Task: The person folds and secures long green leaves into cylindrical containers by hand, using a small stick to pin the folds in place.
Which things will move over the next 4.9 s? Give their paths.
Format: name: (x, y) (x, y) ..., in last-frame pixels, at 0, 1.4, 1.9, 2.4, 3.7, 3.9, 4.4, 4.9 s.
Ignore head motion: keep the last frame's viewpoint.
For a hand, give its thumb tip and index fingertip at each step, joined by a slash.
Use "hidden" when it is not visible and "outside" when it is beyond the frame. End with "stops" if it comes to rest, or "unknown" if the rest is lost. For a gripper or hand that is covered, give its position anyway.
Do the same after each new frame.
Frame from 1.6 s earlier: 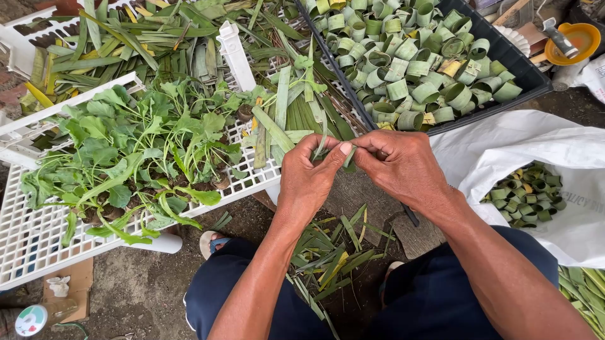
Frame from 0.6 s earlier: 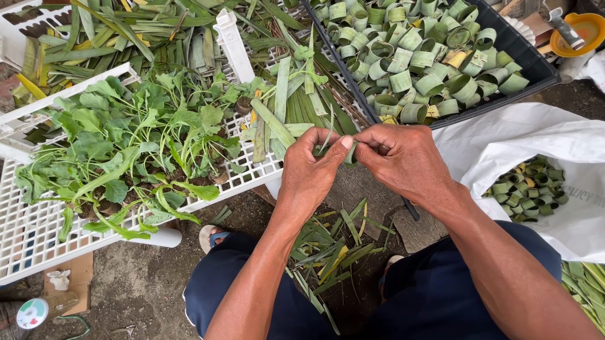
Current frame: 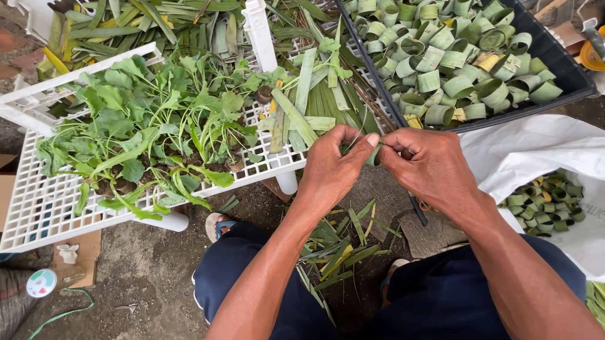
short green leaf strip: (373, 153) (375, 143) (377, 144) (374, 145) (363, 152) (374, 165) (402, 151) (415, 169)
long pale green leaf strip: (354, 142) (344, 127) (343, 126) (344, 128) (333, 125) (347, 133) (340, 132) (363, 150)
thin wooden stick: hidden hidden hidden hidden hidden (422, 175) (439, 164) (456, 152)
left hand: (371, 144)/(367, 155) (378, 146)/(368, 143) (376, 144)/(373, 152) (372, 153)/(365, 152) (368, 142)/(369, 142) (384, 154)/(384, 156) (379, 146)/(382, 143) (395, 173)/(399, 165)
right hand: (384, 144)/(380, 148) (383, 135)/(378, 127) (390, 133)/(374, 128) (386, 134)/(376, 138) (405, 133)/(389, 108) (405, 139)/(383, 134) (409, 138)/(401, 128) (426, 127)/(422, 120)

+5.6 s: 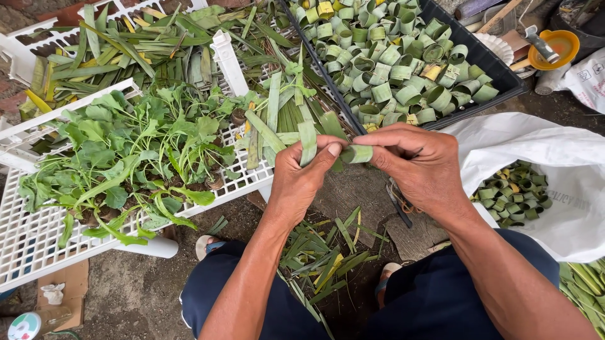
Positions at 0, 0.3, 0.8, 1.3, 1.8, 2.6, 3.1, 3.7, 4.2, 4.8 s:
short green leaf strip: (356, 154) (353, 161) (356, 156) (351, 157) (331, 136) (341, 127) (341, 132) (370, 154) (372, 153) (364, 165)
long pale green leaf strip: (307, 143) (337, 146) (315, 145) (321, 145) (290, 136) (331, 148) (297, 128) (324, 137) (331, 139) (351, 195)
thin wooden stick: (403, 145) (402, 144) (385, 142) (367, 141) (349, 140) (353, 138) (355, 137) (380, 159) (498, 167) (480, 198)
left hand: (335, 149)/(341, 144) (341, 165)/(327, 109) (337, 147)/(354, 146) (352, 161)/(349, 156) (328, 146)/(324, 130) (342, 147)/(338, 129) (341, 141)/(341, 132) (364, 159)/(369, 158) (368, 159)/(375, 156) (357, 187)/(368, 174)
right hand: (365, 148)/(361, 137) (356, 155)/(356, 134) (361, 149)/(356, 141) (361, 147)/(356, 142) (359, 151)/(348, 126) (360, 149)/(346, 128) (360, 144)/(352, 125) (394, 163)/(381, 150) (386, 161)/(379, 148) (387, 176)/(377, 168)

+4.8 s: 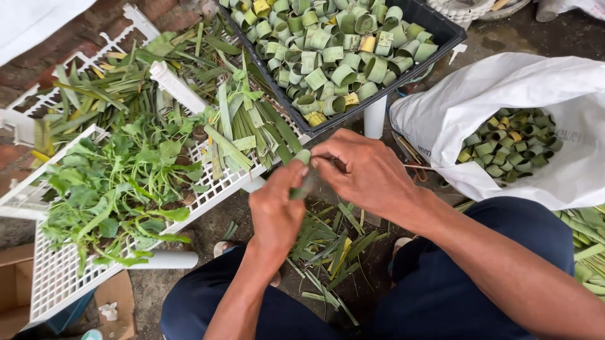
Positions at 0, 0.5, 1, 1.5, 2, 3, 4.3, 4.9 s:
short green leaf strip: (302, 158) (305, 64) hidden hidden hidden hidden hidden hidden
long pale green leaf strip: (300, 189) (259, 60) (320, 151) (280, 152) (282, 98) (280, 107) (263, 123) (303, 161)
thin wooden stick: (416, 167) (419, 187) (385, 167) (308, 153) (311, 151) (289, 194) (313, 130) hidden
left hand: (306, 179)/(310, 165) (300, 71)/(295, 62) (321, 171)/(335, 158) (303, 165)/(313, 166) (311, 108)/(324, 103) (311, 123)/(327, 118) (296, 128)/(294, 123) (312, 142)/(337, 164)
right hand: (321, 165)/(312, 159) (380, 125)/(371, 119) (399, 87)/(392, 75) (387, 47)/(400, 15) (297, 220)/(282, 220) (276, 258)/(277, 235) (319, 131)/(305, 122) (322, 124)/(306, 107)

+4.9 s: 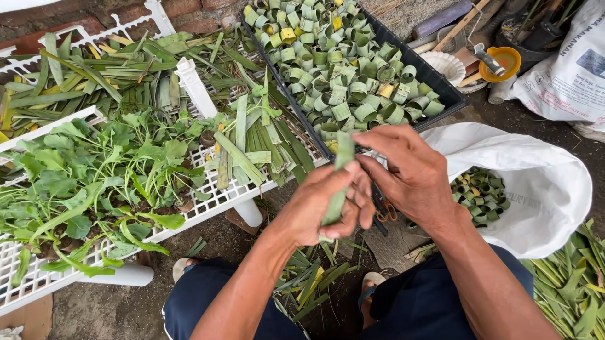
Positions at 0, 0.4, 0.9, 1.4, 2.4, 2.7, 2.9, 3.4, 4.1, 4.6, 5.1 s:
long pale green leaf strip: (337, 184) (361, 178) (365, 198) (359, 155) (351, 162) (352, 160) (349, 161) (335, 143) (332, 141) (333, 139) (341, 149)
left hand: (352, 167)/(370, 192) (360, 173)/(366, 175) (333, 153)/(356, 166) (338, 165)/(349, 151) (346, 159)/(347, 151) (350, 169)/(347, 162) (343, 162)/(344, 157) (326, 151)/(326, 138) (328, 154)/(327, 138) (329, 156)/(331, 140) (336, 157)/(338, 149)
right hand: (360, 152)/(354, 134) (384, 138)/(378, 130) (366, 144)/(362, 135) (364, 149)/(361, 139) (356, 154)/(356, 144) (359, 147)/(358, 139) (355, 148)/(352, 137) (356, 149)/(346, 139) (350, 156)/(341, 144) (347, 155)/(339, 143) (357, 149)/(349, 145)

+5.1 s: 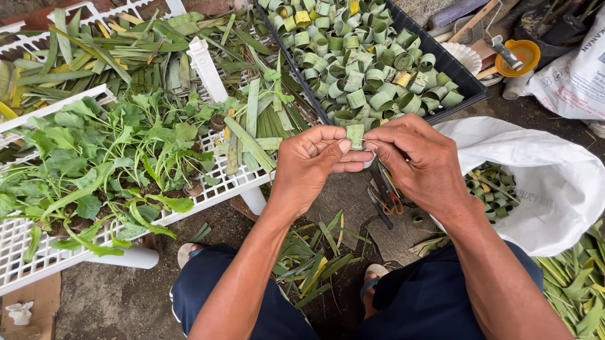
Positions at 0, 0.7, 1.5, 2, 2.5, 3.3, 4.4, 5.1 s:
long pale green leaf strip: (355, 137) (363, 148) (370, 98) hidden hidden hidden hidden hidden
thin wooden stick: (364, 141) hidden hidden hidden hidden (502, 228) (388, 221) (399, 182)
bunch of green leaf strips: hidden hidden hidden hidden hidden hidden (335, 140) (357, 165)
left hand: (350, 144)/(352, 137) (356, 155)/(364, 150) (360, 92)/(365, 102) (291, 136)/(266, 147) (286, 149)/(274, 151) (235, 114)/(235, 126) (335, 177)/(347, 158) (371, 179)/(388, 162)
right hand: (373, 137)/(365, 132) (373, 145)/(367, 143) (421, 147)/(415, 139) (470, 156)/(463, 149) (426, 150)/(417, 142) (392, 140)/(383, 133) (336, 144)/(324, 128) (367, 147)/(362, 123)

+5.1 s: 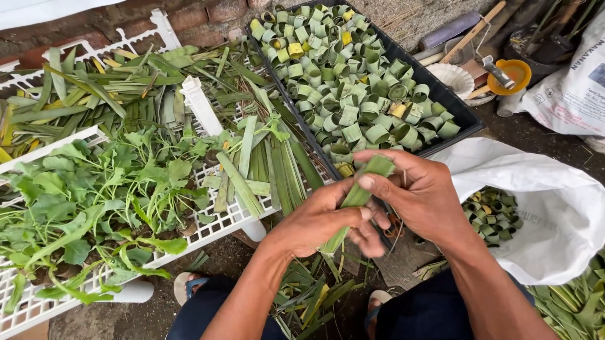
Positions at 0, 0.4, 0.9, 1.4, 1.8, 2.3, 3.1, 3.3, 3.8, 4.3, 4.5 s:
thin wooden stick: (401, 222) hidden hidden hidden hidden hidden (399, 181) (399, 181) hidden hidden hidden
bunch of green leaf strips: (356, 203) (295, 171) (296, 168) (303, 168) (291, 175) (281, 169) (337, 186) (341, 186) (324, 172) (317, 178) (318, 178)
broad green leaf strip: hidden hidden hidden hidden hidden hidden hidden hidden (345, 196) (350, 210) (351, 209)
left hand: (371, 219)/(388, 199) (280, 143)/(311, 149) (278, 150)/(305, 149) (289, 154)/(310, 154) (273, 153)/(295, 153) (281, 147)/(284, 151) (355, 203)/(362, 200) (359, 203)/(366, 200) (347, 190)/(353, 193) (354, 200)/(352, 195) (353, 201)/(352, 196)
right hand: (366, 185)/(360, 159) (332, 217)/(323, 208) (312, 211)/(315, 200) (333, 208)/(327, 203) (337, 202)/(332, 211) (321, 229)/(320, 231) (361, 170)/(360, 142) (362, 169)/(360, 145) (379, 163)/(362, 153) (372, 168)/(358, 153) (374, 168)/(358, 149)

